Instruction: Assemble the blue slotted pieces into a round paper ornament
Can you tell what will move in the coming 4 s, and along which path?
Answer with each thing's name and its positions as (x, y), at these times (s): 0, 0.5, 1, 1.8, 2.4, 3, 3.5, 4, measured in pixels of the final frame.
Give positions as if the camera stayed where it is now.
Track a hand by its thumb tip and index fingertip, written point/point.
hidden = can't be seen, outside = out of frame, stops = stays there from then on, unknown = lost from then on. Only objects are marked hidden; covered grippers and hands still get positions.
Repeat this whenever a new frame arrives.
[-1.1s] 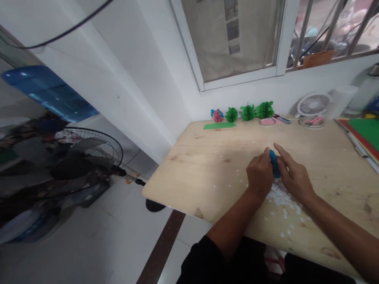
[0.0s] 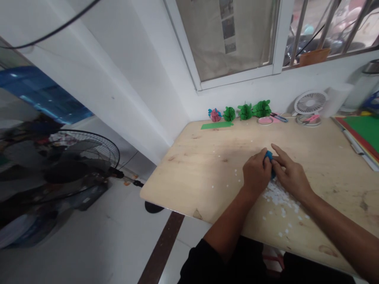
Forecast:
blue slotted paper ornament: (269, 160) (270, 150) (265, 150) (265, 153) stops
left hand: (267, 159)/(268, 149) (266, 149)/(268, 137) (262, 151)/(262, 144) (259, 149)/(260, 147) (261, 151)/(263, 148) stops

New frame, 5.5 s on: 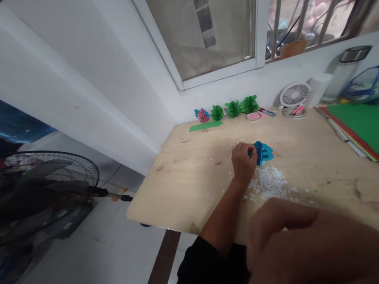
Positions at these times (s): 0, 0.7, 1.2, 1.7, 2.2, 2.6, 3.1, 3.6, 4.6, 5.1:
left hand: (252, 149)/(255, 151) (254, 149)/(255, 151) (256, 150)/(257, 151) (255, 149)/(257, 150) (255, 148)/(257, 150) (255, 147)/(256, 150) (256, 149)/(255, 146) (258, 151)/(256, 148) (262, 152)/(257, 151) (259, 150)/(255, 150)

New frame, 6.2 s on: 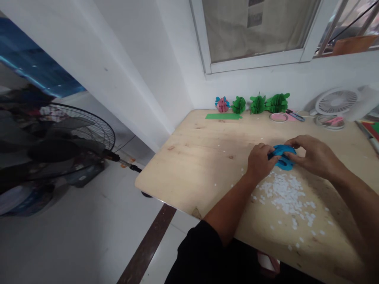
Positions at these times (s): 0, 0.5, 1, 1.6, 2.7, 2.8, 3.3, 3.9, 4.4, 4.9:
blue slotted paper ornament: (283, 157) (285, 157) (286, 156) (287, 157) (289, 155) (290, 155) (291, 153) (286, 146) (291, 149) (293, 150)
left hand: (280, 157)/(274, 154) (277, 160)/(276, 150) (274, 159)/(275, 151) (270, 152)/(272, 147) (272, 141)/(282, 143) (273, 142)/(284, 144) (274, 146)/(287, 146) (273, 143)/(280, 139) (283, 148)/(287, 144) (287, 149)/(289, 145)
right hand: (286, 152)/(285, 148) (283, 153)/(281, 147) (285, 151)/(283, 146) (290, 150)/(287, 146) (298, 150)/(291, 138) (298, 150)/(291, 138) (297, 144)/(290, 132) (294, 164)/(289, 157) (281, 166)/(285, 159) (281, 166)/(285, 159)

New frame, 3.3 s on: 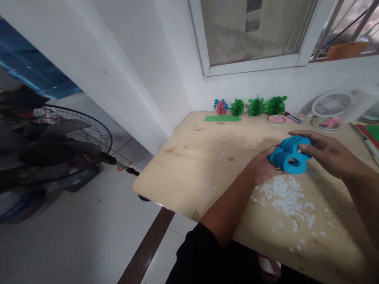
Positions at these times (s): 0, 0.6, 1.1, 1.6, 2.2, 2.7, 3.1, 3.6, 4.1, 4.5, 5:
blue slotted paper ornament: (290, 155) (285, 148) (290, 151) (292, 152) (296, 153) (298, 153) (298, 152) (293, 152) (291, 153) (288, 151) (286, 155)
left hand: (273, 148)/(286, 148) (272, 145)/(279, 141) (282, 149)/(286, 146) (286, 151)/(288, 147) (292, 155)/(290, 147) (296, 157)/(294, 147) (296, 157)/(293, 147) (285, 150)/(283, 142) (289, 158)/(282, 141) (286, 159)/(277, 139) (293, 166)/(282, 139)
right hand: (296, 145)/(289, 134) (293, 165)/(288, 159) (281, 168)/(285, 161) (281, 167)/(285, 161) (283, 166)/(285, 161) (284, 166)/(285, 164) (285, 167)/(286, 164) (285, 167)/(285, 163) (288, 166)/(282, 164) (286, 168)/(280, 165) (282, 173)/(279, 167)

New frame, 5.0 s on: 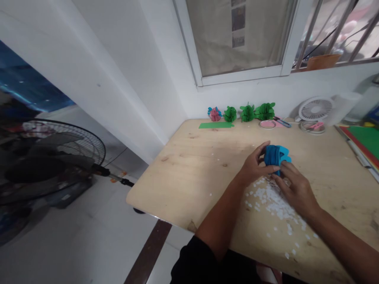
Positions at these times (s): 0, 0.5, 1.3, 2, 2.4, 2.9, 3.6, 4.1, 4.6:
blue slotted paper ornament: (276, 159) (274, 160) (271, 157) (273, 161) (273, 161) (275, 162) (277, 165) (279, 168) (278, 173)
left hand: (282, 170)/(272, 143) (282, 170)/(273, 149) (281, 167)/(268, 149) (280, 173)/(274, 149) (280, 172)/(274, 150) (281, 173)/(275, 151) (286, 178)/(278, 151) (280, 165)/(283, 161) (283, 162)/(281, 161)
right hand: (274, 176)/(271, 170) (274, 178)/(271, 171) (280, 171)/(285, 152) (283, 168)/(282, 158) (284, 168)/(285, 162) (285, 168)/(285, 168) (287, 166)/(286, 166) (285, 167)/(283, 167) (284, 167)/(281, 168)

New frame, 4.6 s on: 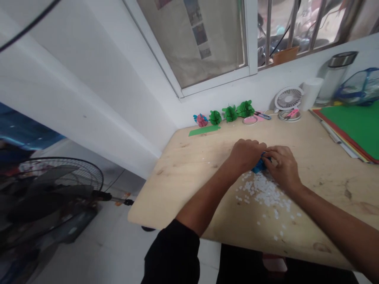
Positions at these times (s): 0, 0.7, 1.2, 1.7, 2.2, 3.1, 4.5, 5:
blue slotted paper ornament: (259, 163) (256, 164) (256, 164) (255, 165) (251, 163) (249, 164) (253, 171) (253, 169)
left hand: (261, 153)/(260, 152) (263, 150)/(261, 151) (260, 150)/(261, 151) (260, 153)/(259, 154) (247, 151)/(247, 152) (249, 156)/(251, 155) (260, 160)/(262, 158) (261, 158)/(264, 158)
right hand: (263, 157)/(261, 159) (261, 155)/(260, 158) (261, 155)/(260, 158) (260, 156)/(259, 158) (259, 158)/(255, 158) (256, 163)/(254, 157) (258, 164)/(254, 163) (258, 165)/(257, 164)

